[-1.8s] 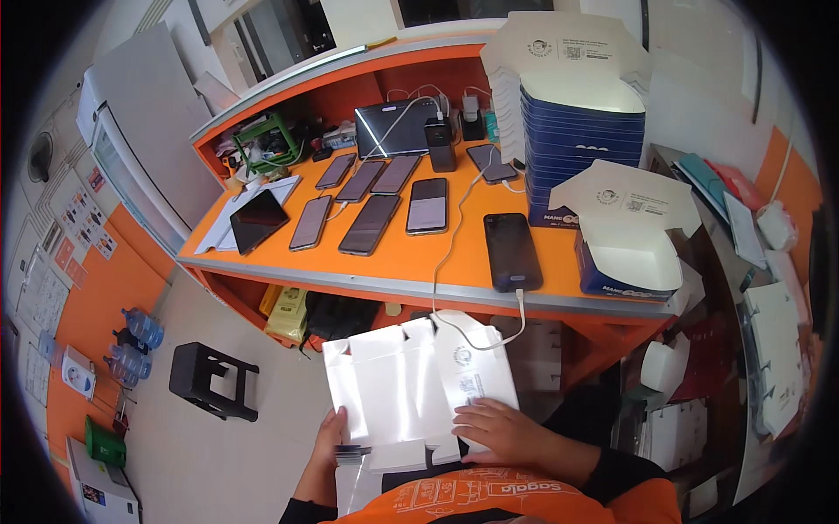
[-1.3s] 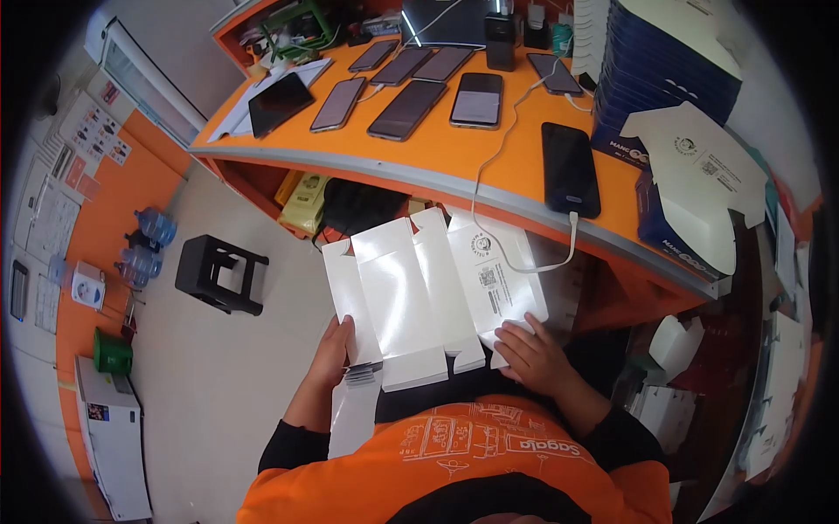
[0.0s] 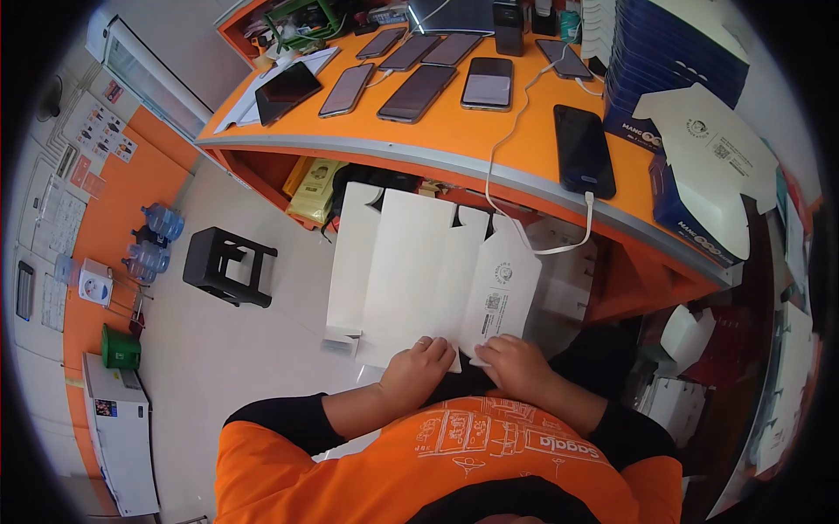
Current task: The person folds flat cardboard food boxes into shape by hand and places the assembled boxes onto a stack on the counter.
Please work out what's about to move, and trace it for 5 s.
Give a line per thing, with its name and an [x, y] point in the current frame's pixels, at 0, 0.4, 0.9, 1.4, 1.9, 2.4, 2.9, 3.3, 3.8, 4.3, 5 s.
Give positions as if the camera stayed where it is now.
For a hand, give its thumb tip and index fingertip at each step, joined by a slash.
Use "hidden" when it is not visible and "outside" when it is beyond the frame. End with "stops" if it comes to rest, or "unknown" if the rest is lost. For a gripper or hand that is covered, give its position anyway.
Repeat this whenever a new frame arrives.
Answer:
bundle of flat white-and-blue box blanks: [422, 279] [419, 275] [447, 279] [456, 287] [456, 296] [430, 294] [437, 298] [444, 295] [409, 273] [406, 267] [407, 261]
left hand: [434, 371]/[447, 350] [439, 363]/[451, 342] [419, 362]/[433, 348] [383, 304]/[395, 304] [389, 282]/[416, 260] [456, 388]/[446, 310] [458, 386]/[463, 344] [469, 382]/[474, 344] [438, 359]/[448, 326] [439, 351]/[455, 322] [436, 343]/[445, 326]
right hand: [485, 370]/[481, 351] [488, 327]/[503, 285] [477, 378]/[485, 360] [525, 347]/[495, 339] [483, 378]/[473, 365] [511, 289]/[524, 258] [527, 326]/[515, 314] [534, 345]/[543, 305] [490, 352]/[487, 334] [492, 324]/[497, 314] [487, 334]/[480, 298]

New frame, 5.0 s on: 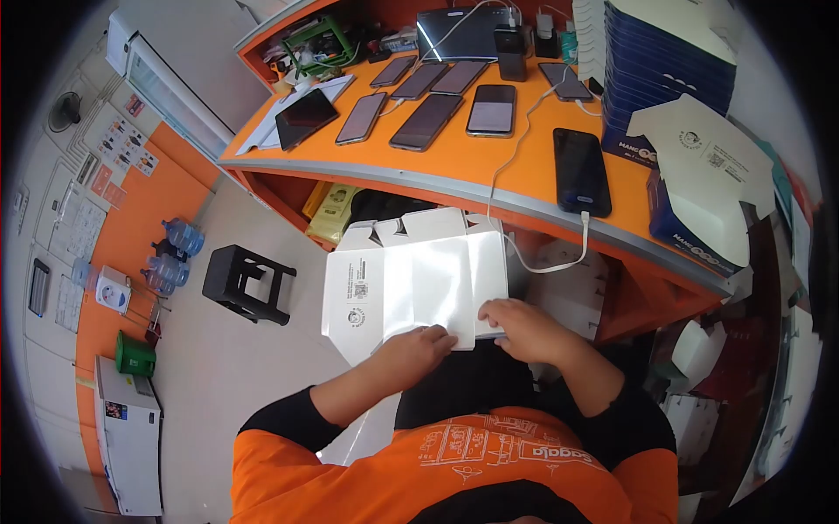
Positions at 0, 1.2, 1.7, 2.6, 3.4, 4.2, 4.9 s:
bundle of flat white-and-blue box blanks: [417, 280] [451, 286] [497, 286] [465, 293] [496, 295] [561, 345] hidden
left hand: [442, 357]/[451, 342] [414, 361]/[426, 340] [463, 351]/[464, 339] [425, 379]/[430, 341] [439, 344]/[439, 329] [460, 395]/[463, 372] [603, 347]/[607, 332]
right hand: [491, 350]/[485, 315] [494, 365]/[492, 341] [506, 368]/[513, 341] [514, 358]/[509, 337] [538, 365]/[531, 341] [573, 405]/[572, 394] unknown

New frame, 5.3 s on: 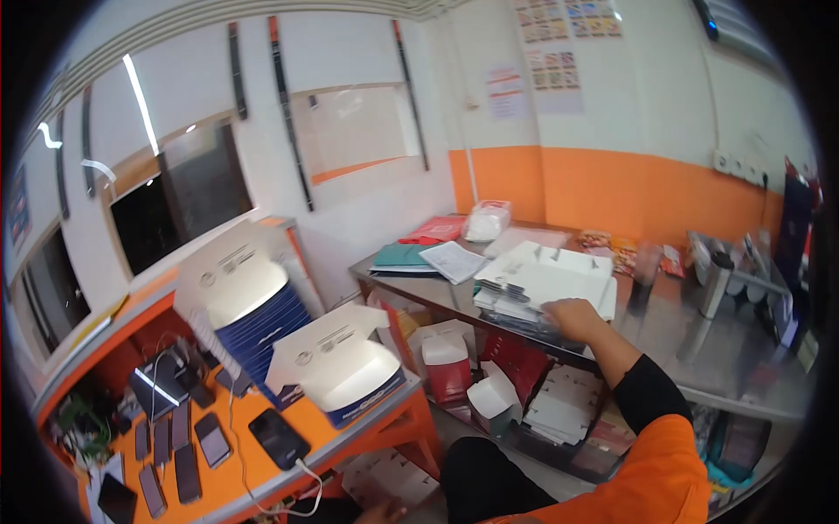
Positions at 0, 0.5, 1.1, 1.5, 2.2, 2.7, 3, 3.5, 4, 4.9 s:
translucent plastic drinking cup: [645, 272] [643, 276] [638, 262] [607, 327] [579, 390] [581, 385] [579, 379] [581, 376] [586, 379] [638, 272]
left hand: [398, 507]/[398, 502] [397, 519]/[392, 512] [417, 499]/[405, 496] [432, 489]/[422, 487] stops
right hand: [547, 319]/[549, 312] [640, 275]/[662, 260] [626, 272]/[646, 250] [579, 369]/[611, 311] [575, 382]/[591, 358] [587, 378]/[601, 363] [584, 373]/[604, 359] [589, 375]/[607, 358] [594, 365]/[609, 349] [618, 299]/[650, 252]

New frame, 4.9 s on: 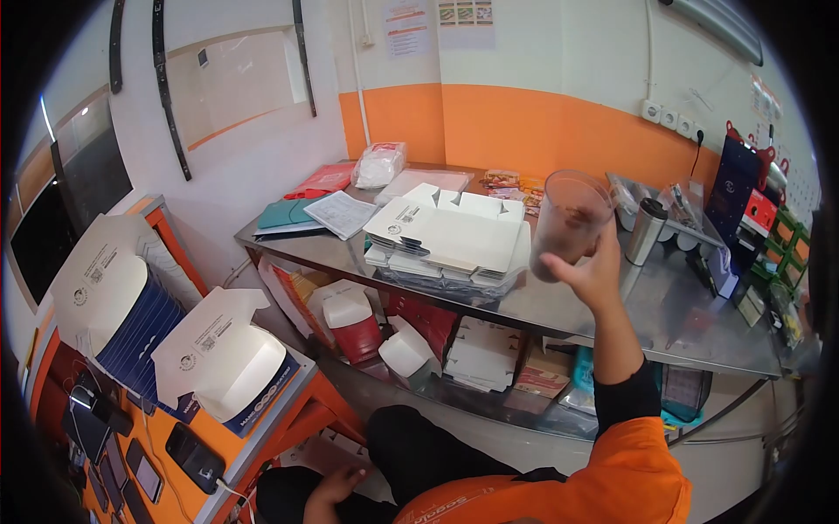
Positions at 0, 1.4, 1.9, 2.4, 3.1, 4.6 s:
single white-and-blue cardboard food box: hidden hidden hidden hidden [432, 167] [313, 483]
left hand: [364, 472]/[360, 469] [363, 469]/[356, 466] [356, 476]/[351, 472] [336, 495]/[331, 487] [326, 507]/[324, 498] [330, 498]/[325, 491]
right hand: [543, 257]/[582, 200] [574, 225]/[601, 207] [450, 266]/[459, 250] [458, 252]/[466, 245] [479, 190]/[474, 182] [320, 493]/[315, 492]

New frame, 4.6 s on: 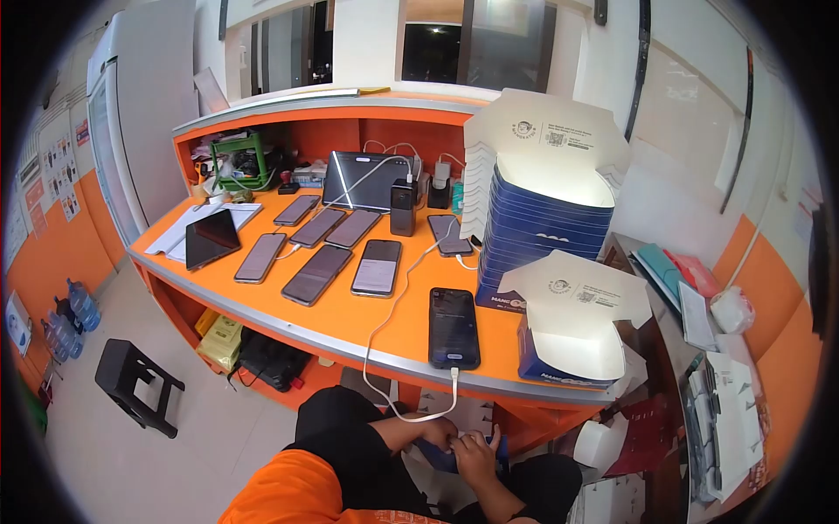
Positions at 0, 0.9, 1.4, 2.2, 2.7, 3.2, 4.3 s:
left hand: [445, 453]/[449, 445] [453, 402]/[456, 390] [454, 406]/[455, 396] [462, 408]/[462, 399] stops
right hand: [456, 447]/[454, 442] [487, 415]/[489, 416] [497, 409]/[491, 409] [484, 413]/[488, 412] [479, 415]/[487, 416] [477, 418]/[482, 410] [457, 431]/[478, 403]

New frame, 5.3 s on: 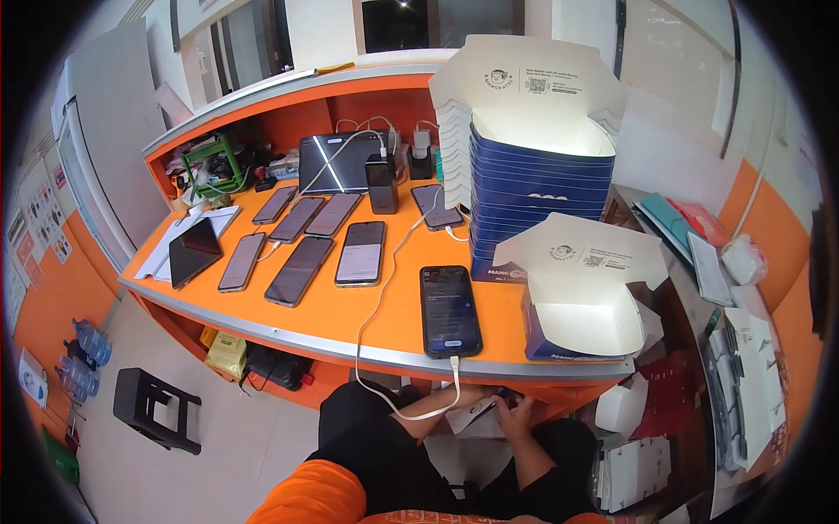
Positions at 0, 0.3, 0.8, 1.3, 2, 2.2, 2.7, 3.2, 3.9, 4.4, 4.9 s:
left hand: [501, 389]/[502, 382] [496, 391]/[496, 381] [488, 390]/[489, 380] [489, 396]/[490, 383] [490, 384]/[489, 372] [491, 388]/[490, 373] [491, 384]/[489, 372] [493, 390]/[494, 372] [401, 496]/[445, 489] [362, 232]/[360, 227] [480, 467]/[476, 463]
right hand: [492, 398]/[515, 381] [492, 396]/[502, 387] [491, 400]/[495, 386] [495, 402]/[500, 386] [495, 401]/[501, 385] [496, 401]/[501, 386] [497, 400]/[500, 387] [497, 401]/[501, 389] [492, 401]/[507, 385] [490, 404]/[503, 384] [499, 402]/[514, 384]

